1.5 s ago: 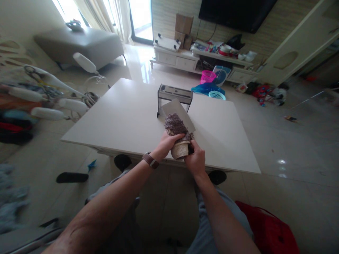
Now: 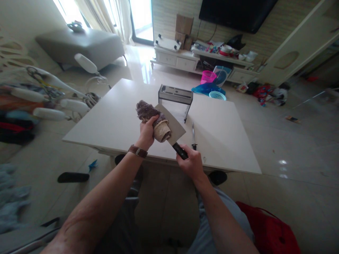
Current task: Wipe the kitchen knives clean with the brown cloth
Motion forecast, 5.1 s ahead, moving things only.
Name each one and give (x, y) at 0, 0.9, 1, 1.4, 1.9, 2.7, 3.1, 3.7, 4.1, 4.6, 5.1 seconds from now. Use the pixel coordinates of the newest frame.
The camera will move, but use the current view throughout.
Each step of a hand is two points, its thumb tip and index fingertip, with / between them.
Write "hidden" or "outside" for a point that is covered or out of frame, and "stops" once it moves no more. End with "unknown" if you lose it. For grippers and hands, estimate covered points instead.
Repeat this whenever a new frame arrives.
brown cloth: (154, 120) (177, 134) (176, 134) (173, 131) (173, 132) (170, 130) (170, 126) (174, 130) (167, 126) (157, 119) (162, 121)
black-handled cleaver: (173, 127) (181, 119) (181, 119) (180, 118) (180, 119) (185, 134) (208, 113) (180, 116) (177, 118) (175, 130) (179, 131)
left hand: (159, 116)/(157, 114) (185, 136)/(181, 128) (184, 136)/(181, 128) (181, 135)/(178, 128) (181, 134)/(177, 128) (175, 129)/(174, 124) (160, 117)/(170, 119) (180, 128)/(178, 125) (172, 123)/(171, 119) (161, 115)/(157, 112) (165, 116)/(164, 114)
right hand: (178, 154)/(177, 150) (183, 151)/(182, 148) (182, 151)/(182, 148) (181, 149)/(182, 146) (182, 150)/(182, 147) (188, 142)/(189, 142) (208, 134)/(201, 138) (187, 139)/(187, 148) (185, 142)/(184, 147) (187, 147)/(188, 154) (189, 147)/(190, 155)

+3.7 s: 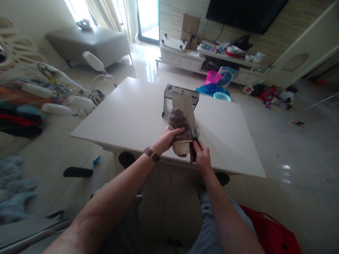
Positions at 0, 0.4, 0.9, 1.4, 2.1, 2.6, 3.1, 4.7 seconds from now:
brown cloth: (180, 131) (173, 126) (163, 119) (168, 120) (165, 119) (163, 120) (164, 119) (168, 126)
black-handled cleaver: (186, 116) (184, 118) (180, 130) (185, 131) (183, 133) (180, 130) (181, 125) (176, 118)
left hand: (186, 129)/(184, 125) (179, 123)/(176, 119) (167, 114)/(163, 111) (171, 115)/(170, 113) (167, 114)/(168, 113) (166, 116)/(166, 113) (165, 115)/(166, 112) (172, 122)/(170, 120)
right hand: (193, 140)/(192, 148) (191, 142)/(189, 148) (192, 148)/(192, 155) (194, 148)/(194, 156) (192, 149)/(194, 157) (189, 147)/(190, 155) (188, 144)/(188, 152) (181, 143)/(180, 143)

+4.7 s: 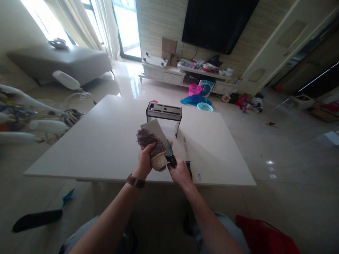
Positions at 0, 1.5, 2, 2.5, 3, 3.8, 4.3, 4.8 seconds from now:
brown cloth: (153, 147) (161, 152) (158, 153) (155, 155) (158, 155) (158, 155) (156, 156) (152, 155)
left hand: (155, 144)/(154, 140) (169, 152)/(164, 146) (167, 154)/(161, 146) (163, 156)/(157, 150) (166, 156)/(162, 149) (166, 154)/(162, 149) (164, 154)/(161, 148) (158, 154)/(154, 147)

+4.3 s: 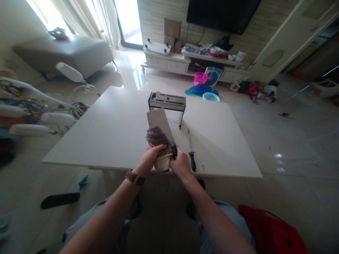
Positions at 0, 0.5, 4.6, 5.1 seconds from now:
black-handled cleaver: (163, 126) (163, 126) (161, 141) (159, 141)
left hand: (167, 145)/(164, 139) (162, 145)/(157, 138) unknown
right hand: (170, 156)/(169, 150) (175, 152)/(174, 153) (178, 161)/(175, 160) (178, 161)/(175, 160)

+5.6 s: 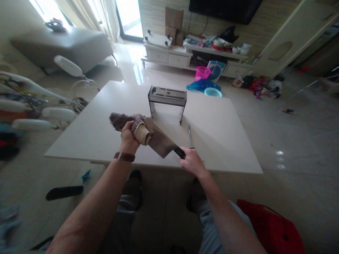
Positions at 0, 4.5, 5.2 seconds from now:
brown cloth: (131, 126) (161, 134) (166, 139)
black-handled cleaver: (161, 140) (168, 125) (187, 120)
left hand: (136, 120)/(137, 119) (167, 131)/(165, 128) (160, 129)/(167, 131)
right hand: (182, 159)/(180, 159) (177, 152)/(177, 152) (185, 144)/(188, 146)

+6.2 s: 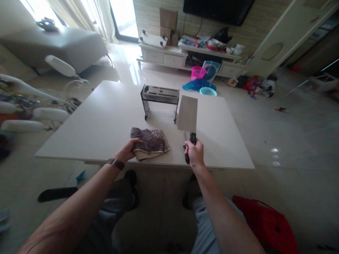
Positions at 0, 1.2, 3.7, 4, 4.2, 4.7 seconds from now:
black-handled cleaver: (188, 117) (149, 135) (164, 101) (163, 104) stops
slim black-handled knife: (186, 147) (186, 147) (186, 147) (186, 147) (186, 147) (172, 149)
right hand: (185, 142)/(188, 144) (169, 148)/(169, 146) (165, 69)/(170, 68) (164, 82)/(170, 79) (177, 98)/(180, 96) (188, 155)/(190, 159)

